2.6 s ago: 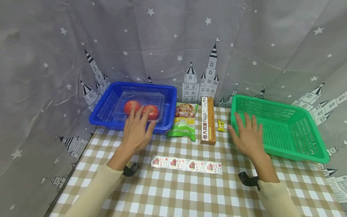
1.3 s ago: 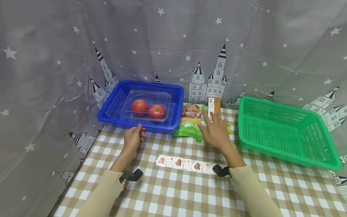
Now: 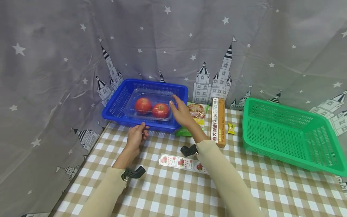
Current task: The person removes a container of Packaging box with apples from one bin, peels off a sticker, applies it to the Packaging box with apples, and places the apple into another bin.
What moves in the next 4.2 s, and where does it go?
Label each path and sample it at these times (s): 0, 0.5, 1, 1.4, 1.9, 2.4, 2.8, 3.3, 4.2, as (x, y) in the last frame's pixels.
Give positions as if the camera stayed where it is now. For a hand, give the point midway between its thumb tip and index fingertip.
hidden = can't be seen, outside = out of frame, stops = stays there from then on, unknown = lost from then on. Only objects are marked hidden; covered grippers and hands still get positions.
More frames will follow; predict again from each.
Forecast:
clear plastic box of apples: (150, 105) (150, 105) (150, 105) (150, 105) (150, 105) (151, 104) (149, 102) (152, 101) (185, 132)
right hand: (165, 98) (161, 97) (160, 100) (159, 101) (161, 104) (161, 103) (161, 101) (168, 101) (210, 137)

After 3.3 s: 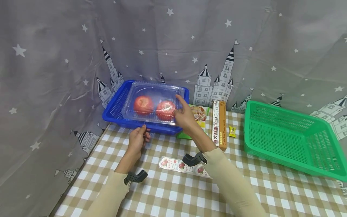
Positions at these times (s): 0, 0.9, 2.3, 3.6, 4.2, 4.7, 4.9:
clear plastic box of apples: (153, 104) (187, 135) (193, 193) stops
white strip of fruit stickers: (194, 168) (194, 168) (194, 168) (199, 155) (197, 156) stops
fruit label sticker: (168, 163) (168, 163) (168, 163) (176, 151) (178, 153) (184, 156) (188, 157)
left hand: (141, 128) (142, 128) (142, 128) (166, 149) (176, 150) (180, 156) (180, 156)
right hand: (169, 103) (212, 141) (213, 200) (204, 153) (178, 154) stops

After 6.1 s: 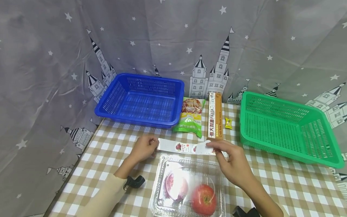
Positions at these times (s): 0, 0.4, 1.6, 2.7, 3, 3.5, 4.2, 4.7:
left hand: (152, 143) (149, 145) (155, 171) stops
right hand: (204, 147) (205, 151) (197, 170) (190, 175) (190, 176) (191, 185) (196, 178) (212, 168)

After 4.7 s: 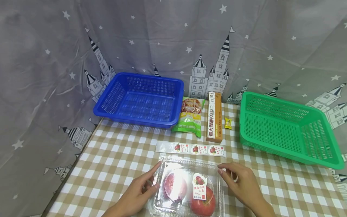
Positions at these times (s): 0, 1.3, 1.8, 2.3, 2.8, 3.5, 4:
clear plastic box of apples: (187, 189) (188, 188) (192, 185) (221, 168) (241, 133) (275, 125) hidden
fruit label sticker: (200, 187) (200, 186) (205, 183) (233, 162) (253, 126) (286, 117) hidden
left hand: (154, 173) (154, 174) (158, 170) (181, 147) (202, 117) (240, 106) unknown
right hand: (212, 169) (270, 151) stops

